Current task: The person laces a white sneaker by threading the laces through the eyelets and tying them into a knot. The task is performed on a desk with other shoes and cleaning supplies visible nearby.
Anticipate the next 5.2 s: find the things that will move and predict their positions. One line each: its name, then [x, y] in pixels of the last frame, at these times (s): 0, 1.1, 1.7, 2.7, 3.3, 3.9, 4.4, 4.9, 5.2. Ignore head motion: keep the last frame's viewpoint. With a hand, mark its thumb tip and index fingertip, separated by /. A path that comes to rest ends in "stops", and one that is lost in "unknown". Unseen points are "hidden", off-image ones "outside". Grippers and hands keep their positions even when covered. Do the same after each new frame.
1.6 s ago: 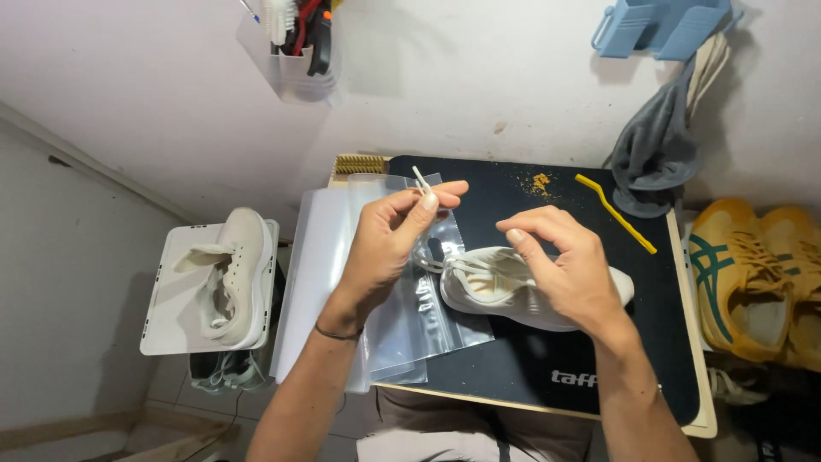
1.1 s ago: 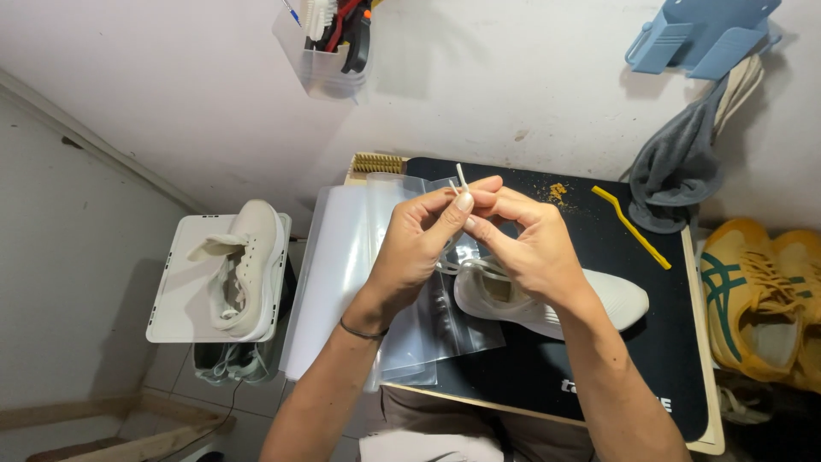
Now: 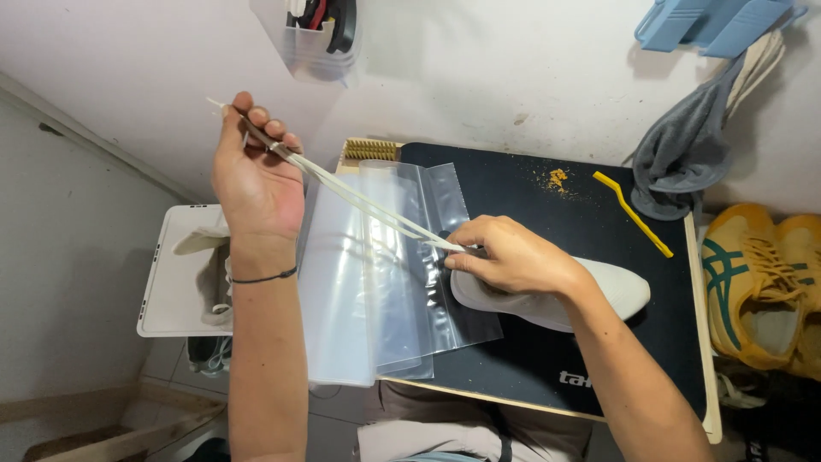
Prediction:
white knit sneaker: [552, 295] [571, 287] [592, 287] stops
white shoelace: [359, 203] [612, 267] [589, 180] [576, 235] [594, 250] [564, 311] [580, 287] [598, 262] [607, 261]
left hand: [225, 109]/[244, 100] [517, 299]/[529, 317] [523, 207]/[486, 162] [586, 244]/[578, 259] [585, 240]/[572, 252] [586, 209]/[574, 227] [600, 181]/[588, 199] [630, 190]/[624, 199] [633, 177]/[627, 189]
right hand: [439, 265]/[447, 268] [668, 228]/[648, 263] [614, 150]/[592, 172] [587, 268]/[578, 255] [602, 279]/[597, 278] [489, 424]/[503, 409] [441, 381]/[479, 385] [599, 241]/[584, 249] [593, 293]/[586, 302]

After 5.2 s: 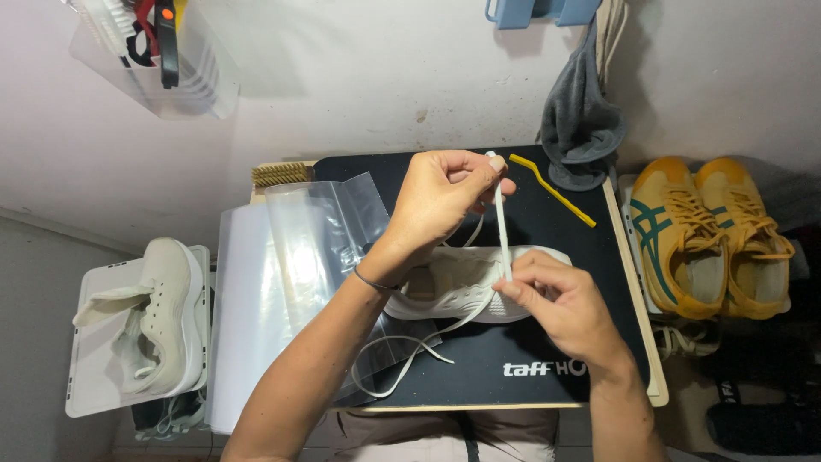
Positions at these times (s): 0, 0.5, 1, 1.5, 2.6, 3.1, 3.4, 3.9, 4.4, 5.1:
white shoelace: [503, 250] [513, 254] [537, 311] [547, 307] [490, 279] [488, 271] [485, 261] [487, 245] [484, 233] [470, 228]
left hand: [505, 162]/[508, 174] [527, 202]/[529, 221] [536, 350]/[534, 358] [536, 383]/[520, 394] [471, 252]/[475, 257] [475, 249]/[477, 255] [477, 241]/[475, 250] [467, 170]/[470, 185] [430, 151]/[427, 157] [459, 198]/[460, 219]
right hand: [498, 284]/[495, 294] [539, 310]/[524, 301] [551, 241]/[532, 258] [576, 150]/[560, 170] [491, 265]/[495, 266] [494, 262]/[496, 270] [488, 258]/[496, 269] [505, 251]/[494, 249] [484, 217]/[479, 223] [482, 242]/[479, 246]

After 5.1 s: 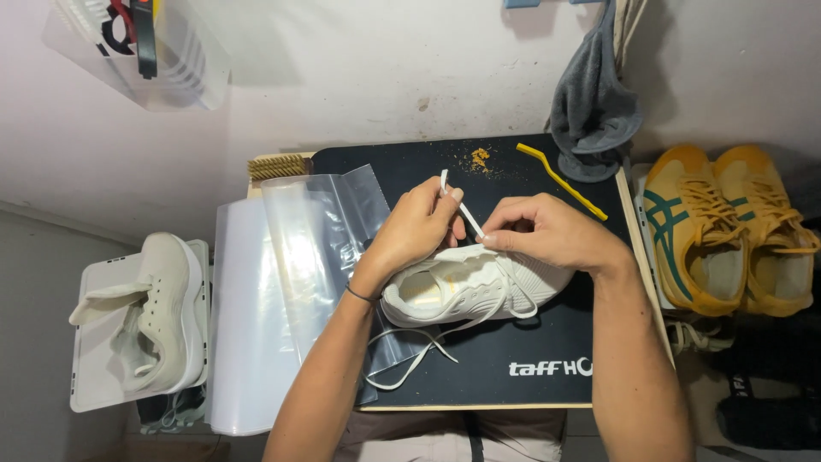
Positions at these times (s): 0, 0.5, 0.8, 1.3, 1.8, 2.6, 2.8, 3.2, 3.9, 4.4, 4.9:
white knit sneaker: [477, 285] [470, 283] [474, 283] [473, 286] [474, 285] [481, 276] [473, 281] [460, 279] [469, 306] stops
white shoelace: [472, 223] [468, 216] [472, 221] [479, 224] [477, 236] [475, 235] [475, 238] [479, 304] [485, 276] [481, 270] [485, 240]
left hand: [460, 192]/[462, 214] [488, 246]/[477, 243] [465, 201]/[463, 214] [486, 250]/[479, 243] [458, 225]/[460, 235] [451, 305]/[452, 283] [434, 303]/[435, 288] [468, 320]/[468, 311] [484, 277]/[491, 269] [481, 224]/[485, 223] [494, 247]/[494, 254]
right hand: [484, 239]/[481, 243] [465, 195]/[460, 196] [480, 223]/[475, 228] [470, 205]/[466, 203] [507, 214]/[501, 218] [494, 316]/[493, 321] [484, 317]/[471, 305] [492, 307]/[489, 308] [519, 257]/[499, 290] [468, 310]/[463, 312] [514, 177]/[501, 185]

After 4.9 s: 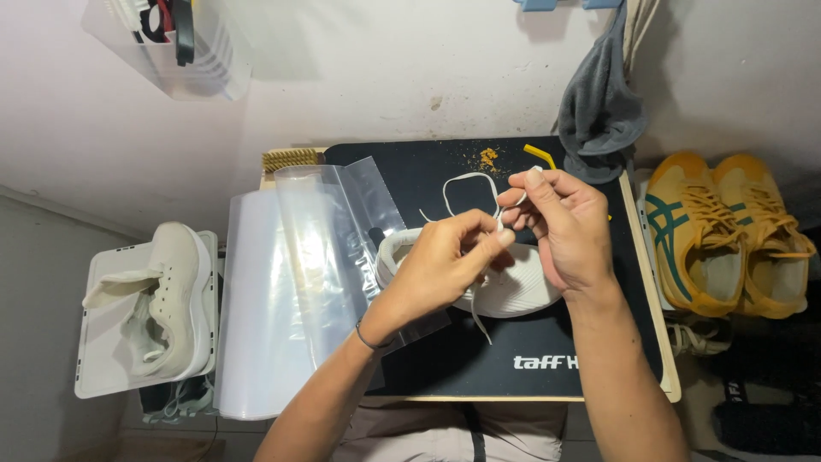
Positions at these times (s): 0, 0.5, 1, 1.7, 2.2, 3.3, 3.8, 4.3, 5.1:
white knit sneaker: [494, 280] [494, 280] [494, 280] [494, 280] [494, 280] [494, 280] [491, 280] [490, 280] [479, 273]
white shoelace: [498, 231] [498, 244] [515, 223] [509, 244] [509, 243] [506, 256] [498, 229] [495, 237] [492, 238]
left hand: [508, 236]/[506, 244] [511, 222]/[519, 228] [504, 195]/[513, 192] [523, 221]/[520, 192] [523, 212]/[519, 183] [520, 200]/[513, 174] [481, 281]/[479, 266] [474, 287]/[481, 284] [490, 278]/[492, 277]
right hand: [528, 172]/[514, 179] [536, 196]/[516, 221] [496, 254]/[498, 260] [505, 254]/[498, 274] [491, 270]/[491, 277] [487, 309]/[489, 309] [487, 257]/[492, 246] [489, 265]/[485, 256] [491, 272]/[485, 270]

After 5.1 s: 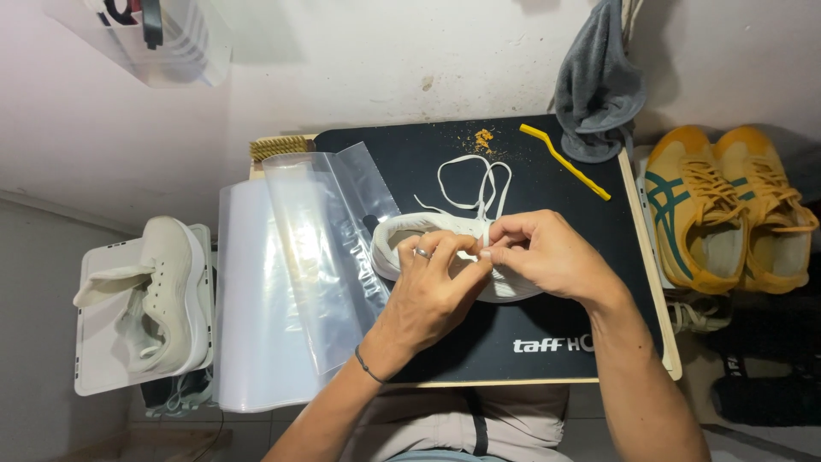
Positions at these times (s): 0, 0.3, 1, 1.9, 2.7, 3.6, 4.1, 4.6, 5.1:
white shoelace: [486, 223] [490, 222] [492, 243] [490, 247] [491, 257] [484, 287] [471, 290] [480, 287] [480, 292]
left hand: [485, 264]/[486, 263] [488, 276]/[489, 281] [478, 302]/[472, 291] [492, 298]/[467, 300] [494, 315]/[454, 328] [450, 392]/[432, 395] [459, 304]/[440, 312] [464, 275]/[465, 267] [455, 243]/[443, 253]
right hand: [485, 258]/[479, 256] [484, 251]/[481, 248] [487, 241]/[488, 249] [489, 243]/[491, 253] [498, 233]/[494, 240] [494, 236]/[498, 232] [486, 274]/[488, 300] [476, 304]/[477, 316] [482, 305]/[484, 317]

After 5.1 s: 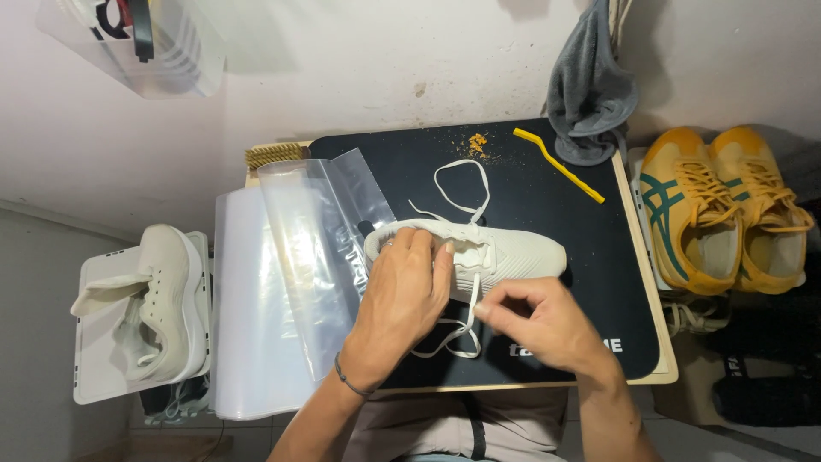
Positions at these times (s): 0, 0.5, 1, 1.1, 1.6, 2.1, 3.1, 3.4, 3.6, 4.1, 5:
white knit sneaker: [467, 261] [465, 257] [460, 261] [449, 271] stops
white shoelace: [475, 295] [476, 284] [479, 281] [482, 278] [491, 274] [490, 201] [452, 236] [472, 240] [473, 245] [481, 220] [473, 259]
left hand: [448, 247]/[437, 257] [432, 260]/[431, 259] [435, 256]/[441, 244] [431, 253]/[435, 241] [445, 251]/[460, 224] [483, 213]/[487, 219] [440, 182]/[450, 198] [472, 204]/[480, 216] [464, 196]/[474, 206] [478, 205]/[489, 215] [462, 189]/[476, 199]
right hand: [476, 308]/[479, 320] [475, 281]/[475, 289] [479, 284]/[481, 288] [484, 281]/[485, 281] [504, 226]/[500, 216] [497, 196]/[500, 179] [462, 272]/[470, 283] [467, 237]/[465, 243] [472, 268]/[475, 281] [477, 245]/[474, 258] [476, 296]/[485, 311]

